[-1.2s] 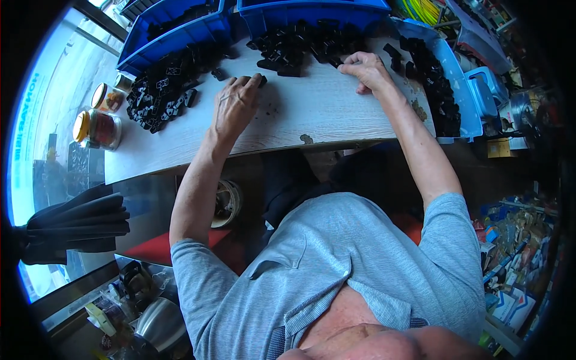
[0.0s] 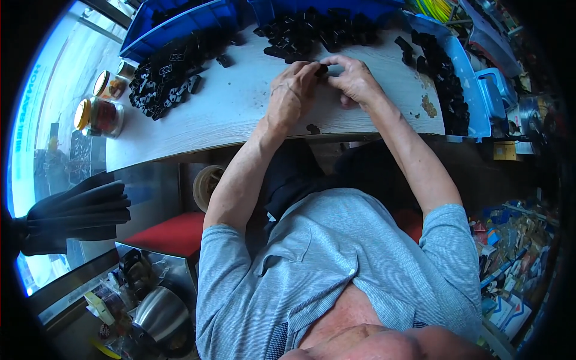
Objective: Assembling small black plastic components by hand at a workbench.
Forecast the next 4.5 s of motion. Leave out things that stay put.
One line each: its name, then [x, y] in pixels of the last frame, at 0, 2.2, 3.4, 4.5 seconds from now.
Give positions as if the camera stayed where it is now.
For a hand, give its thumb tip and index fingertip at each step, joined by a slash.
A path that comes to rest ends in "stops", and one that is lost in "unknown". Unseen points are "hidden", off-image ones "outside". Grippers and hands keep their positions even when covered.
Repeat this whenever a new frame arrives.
black plastic housing: [324, 70] [317, 80] [346, 66] [406, 41]
small black plastic insert: [224, 61] [224, 61] hidden [265, 69]
left hand: [312, 76]/[321, 64] [301, 100]/[313, 74] [225, 63]/[220, 55] [257, 85]/[256, 65]
right hand: [327, 80]/[325, 65] [317, 89]/[314, 76] [346, 71]/[353, 68] [397, 39]/[407, 35]

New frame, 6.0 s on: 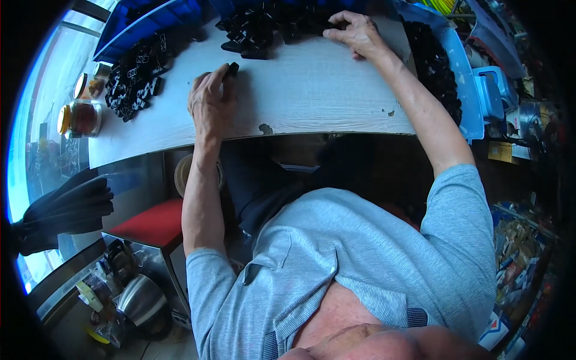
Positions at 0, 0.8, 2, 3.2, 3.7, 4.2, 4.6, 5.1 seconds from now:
small black plastic insert: [232, 69] [288, 83] hidden hidden hidden hidden hidden hidden
black plastic housing: [337, 26] [298, 77] hidden hidden hidden hidden hidden hidden
small black plastic insert: hidden hidden hidden [216, 64] [288, 74] hidden hidden hidden
black plastic housing: hidden hidden hidden [321, 58] [299, 76] [306, 76] [306, 68] hidden
left hand: [229, 80]/[228, 68] [283, 82]/[292, 69] [203, 47]/[209, 33] [211, 70]/[211, 66] [276, 78]/[285, 65] [288, 90]/[305, 68] [217, 40]/[217, 32] [204, 43]/[198, 42]
right hand: [326, 32]/[331, 20] [307, 83]/[304, 72] [375, 43]/[387, 37] [322, 65]/[332, 60] [302, 83]/[302, 72] [306, 83]/[304, 72] [310, 75]/[319, 66] [375, 37]/[382, 41]

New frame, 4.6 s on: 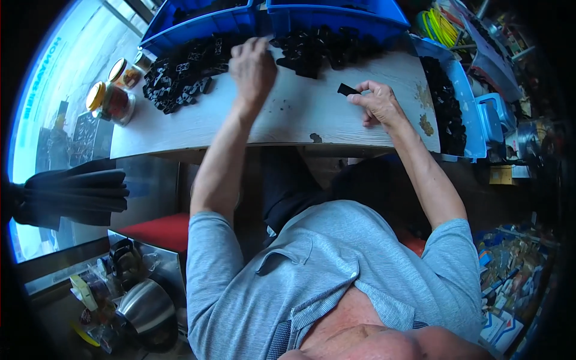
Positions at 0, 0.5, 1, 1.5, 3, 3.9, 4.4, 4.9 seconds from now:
small black plastic insert: hidden hidden [263, 55] [272, 57] [319, 86] [335, 86] hidden hidden
black plastic housing: hidden hidden hidden [351, 81] [344, 84] [340, 89] [349, 90] [350, 90]
left hand: [274, 52]/[274, 45] [255, 54]/[248, 52] [257, 56]/[254, 56] [269, 64]/[267, 55] [313, 96]/[315, 84] [326, 89]/[333, 78] [332, 91]/[345, 84] [333, 92]/[347, 83]
right hand: [352, 96]/[357, 90] [401, 69]/[405, 73] [347, 52]/[351, 55] [347, 76]/[351, 81] [348, 80]/[351, 76] [347, 92]/[346, 84] [350, 97]/[346, 86] [350, 96]/[345, 85]

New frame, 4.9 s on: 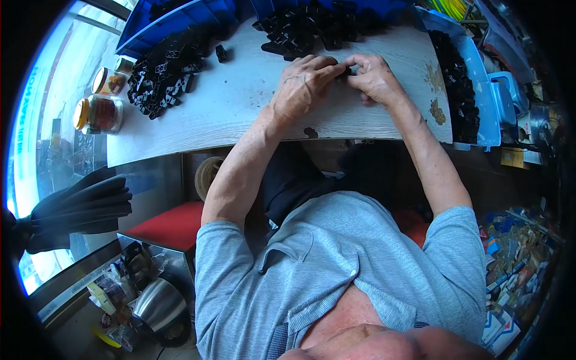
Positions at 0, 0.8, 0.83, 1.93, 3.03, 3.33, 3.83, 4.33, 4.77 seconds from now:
small black plastic insert: [221, 53] [221, 53] [223, 52] [268, 60] [333, 68] [332, 66] hidden hidden hidden
black plastic housing: hidden hidden hidden [343, 32] [344, 66] [339, 63] [341, 64] [338, 67] [335, 62]
left hand: [328, 75]/[343, 65] [228, 52]/[219, 45] [227, 54]/[219, 48] [262, 72]/[264, 57] [328, 73]/[332, 60] [325, 73]/[329, 60] [328, 73]/[335, 59] [324, 78]/[329, 60] [198, 79]/[194, 71]
right hand: [348, 79]/[343, 65] [341, 75]/[347, 64] [340, 74]/[346, 64] [333, 34]/[334, 25] [344, 72]/[339, 62] [344, 70]/[341, 52] [341, 71]/[340, 58] [337, 74]/[339, 62] [334, 70]/[342, 59]

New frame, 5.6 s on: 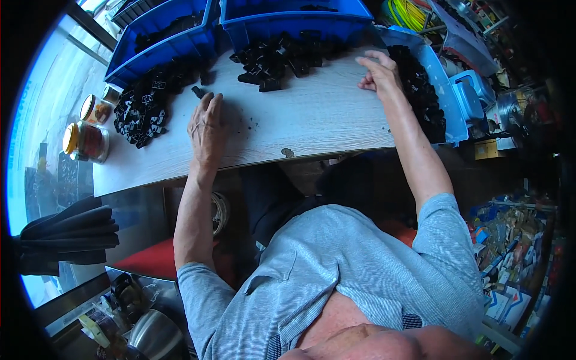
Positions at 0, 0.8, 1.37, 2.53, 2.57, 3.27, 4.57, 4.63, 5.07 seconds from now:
small black plastic insert: hidden hidden [234, 119] [297, 91] [301, 90] hidden hidden hidden hidden
black plastic housing: hidden [334, 55] [334, 84] [313, 94] [314, 94] [323, 97] hidden hidden hidden
small black plastic insert: [199, 92] [199, 92] [199, 92] [199, 92] [199, 92] [199, 92] [223, 90] stops
left hand: [221, 118]/[220, 93] [219, 112]/[223, 99] [227, 116]/[229, 105] [290, 99]/[293, 86] [294, 98]/[297, 85] [308, 108]/[319, 94] [217, 90]/[211, 85] [218, 90]/[212, 86] [221, 92]/[216, 96]
right hand: [359, 58]/[366, 52] [335, 57]/[339, 57] [338, 81]/[342, 82] [320, 100]/[318, 86] [320, 100]/[318, 88] [324, 103]/[316, 94] [332, 57]/[342, 48] [329, 57]/[339, 49] [334, 57]/[340, 53]

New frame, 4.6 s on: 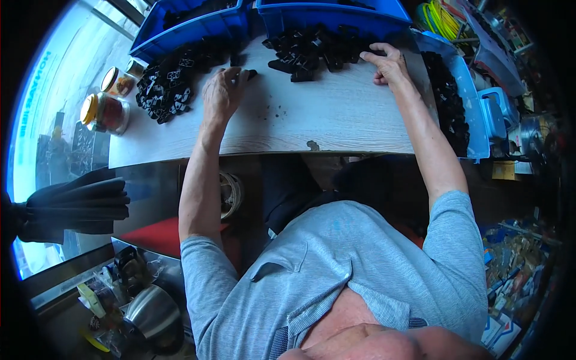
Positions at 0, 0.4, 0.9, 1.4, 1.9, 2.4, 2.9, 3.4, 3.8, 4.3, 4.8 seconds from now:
small black plastic insert: [251, 74] [253, 72] [249, 73] [329, 95] hidden hidden hidden hidden hidden hidden hidden
black plastic housing: hidden [364, 52] [346, 88] [335, 96] [338, 99] [336, 101] [335, 100] [410, 64] hidden hidden hidden
small black plastic insert: [236, 59] [236, 59] [236, 59] [236, 59] [236, 59] [236, 59] [236, 59] [244, 60] [274, 88] [275, 87] [323, 87]
black plastic housing: hidden hidden [371, 55] [371, 55] [371, 55] [371, 55] [371, 55] [371, 55] [371, 55] [373, 56] [344, 94]
left hand: [245, 74]/[239, 70] [248, 77]/[242, 80] [245, 78]/[243, 68] [321, 98]/[326, 85] [325, 102]/[337, 91] [323, 106]/[337, 93] [319, 108]/[326, 89] [244, 65]/[240, 59] [266, 101]/[271, 85] [267, 97]/[270, 84] [313, 92]/[320, 79]
right hand: [361, 54]/[371, 47] [366, 54]/[373, 52] [349, 95]/[354, 89] [339, 104]/[338, 94] [342, 106]/[338, 94] [341, 107]/[337, 94] [337, 106]/[337, 96] [407, 69]/[411, 68] [378, 65]/[383, 49] [365, 63]/[369, 51] [347, 102]/[351, 91]

